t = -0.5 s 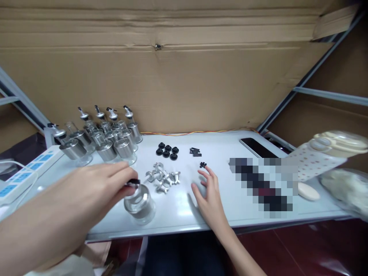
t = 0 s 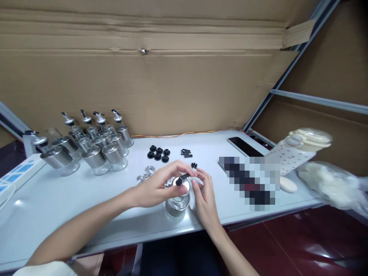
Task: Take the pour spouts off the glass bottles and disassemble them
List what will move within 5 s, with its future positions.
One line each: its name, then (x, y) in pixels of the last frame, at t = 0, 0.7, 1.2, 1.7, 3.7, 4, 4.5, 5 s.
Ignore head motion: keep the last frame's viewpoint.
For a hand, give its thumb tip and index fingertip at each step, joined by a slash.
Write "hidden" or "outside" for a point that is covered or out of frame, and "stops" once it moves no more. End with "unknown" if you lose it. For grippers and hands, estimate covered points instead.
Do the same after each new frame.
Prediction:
glass bottle with steel sleeve: (178, 199) (186, 196) (185, 200) (191, 199) (78, 158) stops
silver pour spout body: (179, 185) (193, 179) (196, 185) (208, 169) (202, 187) (193, 185) (191, 188) (184, 203)
black spout stopper: hidden hidden hidden (208, 177) (199, 192) (194, 192) (186, 192) hidden
black spout flip lever: (181, 180) (195, 171) (198, 176) (207, 162) (207, 181) (196, 176) (191, 184) (185, 193)
left hand: (192, 188)/(195, 179) (197, 217)/(197, 189) (197, 221)/(195, 200) (202, 225)/(202, 197) (79, 134)/(70, 129) (180, 248)/(182, 236) (187, 183)/(196, 201) (201, 221)/(192, 215)
right hand: (194, 180)/(193, 173) (186, 183)/(187, 173) (191, 188)/(190, 174) (220, 164)/(196, 170) (201, 184)/(197, 183) (190, 176)/(186, 186) (193, 182)/(191, 182) (182, 196)/(181, 196)

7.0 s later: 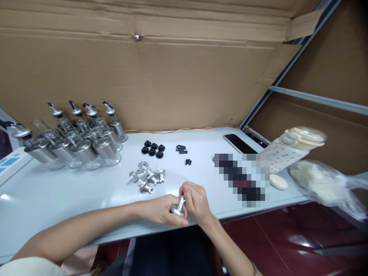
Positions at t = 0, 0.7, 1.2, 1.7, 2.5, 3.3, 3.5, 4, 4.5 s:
silver pour spout body: (179, 208) (177, 205) (177, 203) (180, 196) (183, 194) (183, 195) (184, 194) (185, 195) (186, 197)
black spout flip lever: (182, 182) (188, 154) (184, 157) (182, 154) stops
left hand: (188, 226)/(179, 221) (193, 222)/(182, 218) (192, 218)/(181, 217) (191, 210)/(185, 196) (194, 207)/(192, 192) (191, 201)/(190, 204) (194, 201)/(190, 207) (193, 203)/(192, 206) (193, 206)/(194, 206)
right hand: (185, 185)/(181, 199) (192, 150)/(191, 152) (190, 145)/(187, 156) (181, 177)/(176, 182) (186, 180)/(182, 188) (186, 181)/(184, 189) (186, 180)/(185, 189) stops

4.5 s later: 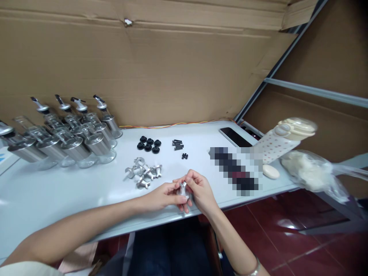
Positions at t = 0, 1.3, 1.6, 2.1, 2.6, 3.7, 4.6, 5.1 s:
silver pour spout body: (183, 191) (178, 185) (180, 187) (177, 185) (178, 195) (174, 180) stops
black spout stopper: hidden (174, 194) (177, 200) (173, 200) (169, 200) hidden hidden hidden
tiny black spout cap: hidden hidden hidden hidden (202, 158) (189, 156) stops
left hand: (190, 199)/(191, 199) (177, 176)/(181, 200) (185, 188)/(182, 203) (182, 186)/(178, 194) (184, 198)/(183, 199) (178, 179)/(176, 185) stops
right hand: (184, 175)/(184, 184) (183, 175)/(178, 180) (183, 175)/(184, 192) (181, 171)/(186, 189) (205, 154)/(205, 162) (193, 156)/(192, 157) (193, 161)/(190, 162) (193, 161)/(190, 160)

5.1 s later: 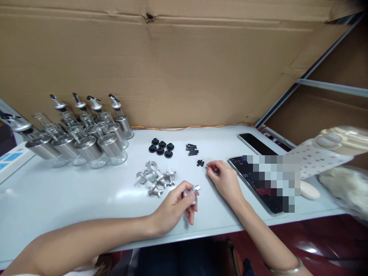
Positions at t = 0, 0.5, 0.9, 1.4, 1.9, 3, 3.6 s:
silver pour spout body: (191, 192) (190, 188) (193, 191) (193, 191) (195, 193) (171, 146) (173, 140)
black spout stopper: hidden hidden (185, 192) (188, 189) (189, 193) (165, 145) (148, 146)
left hand: (199, 192)/(194, 198) (198, 190)/(192, 188) (201, 195)/(186, 186) (190, 192)/(187, 189) (192, 196)/(180, 193) (167, 137)/(161, 152) (144, 146)/(149, 145)
right hand: (210, 169)/(206, 168) (209, 167)/(207, 163) (197, 195)/(193, 189) (195, 192)/(202, 207) (195, 187)/(196, 205) (174, 150)/(171, 149) (177, 142)/(173, 141)

